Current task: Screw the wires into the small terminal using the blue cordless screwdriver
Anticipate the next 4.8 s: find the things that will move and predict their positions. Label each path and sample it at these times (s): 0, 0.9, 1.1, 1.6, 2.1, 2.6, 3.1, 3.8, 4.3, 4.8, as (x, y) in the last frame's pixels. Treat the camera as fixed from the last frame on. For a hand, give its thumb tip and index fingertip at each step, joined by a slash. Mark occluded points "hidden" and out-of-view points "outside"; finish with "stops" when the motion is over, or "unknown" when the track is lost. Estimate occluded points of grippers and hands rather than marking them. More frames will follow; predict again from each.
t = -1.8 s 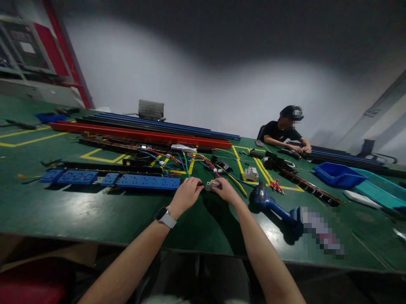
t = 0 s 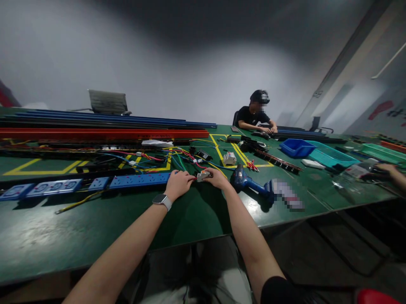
blue cordless screwdriver: (252, 187) (252, 187) (240, 184) (235, 184) (207, 202) (170, 227) (173, 234) hidden hidden hidden
blue socket strip with wires: (100, 183) (92, 184) (88, 186) (77, 187) (82, 187) (82, 186) (81, 186) (79, 189) (82, 186) (87, 186)
right hand: (204, 180)/(202, 172) (227, 180)/(228, 166) (247, 189)/(249, 175) (246, 186)/(245, 168) (234, 179)/(232, 178) (216, 195)/(216, 195) (215, 196)/(217, 195) (213, 198)/(214, 197) (213, 195)/(214, 193) (213, 195)/(213, 192)

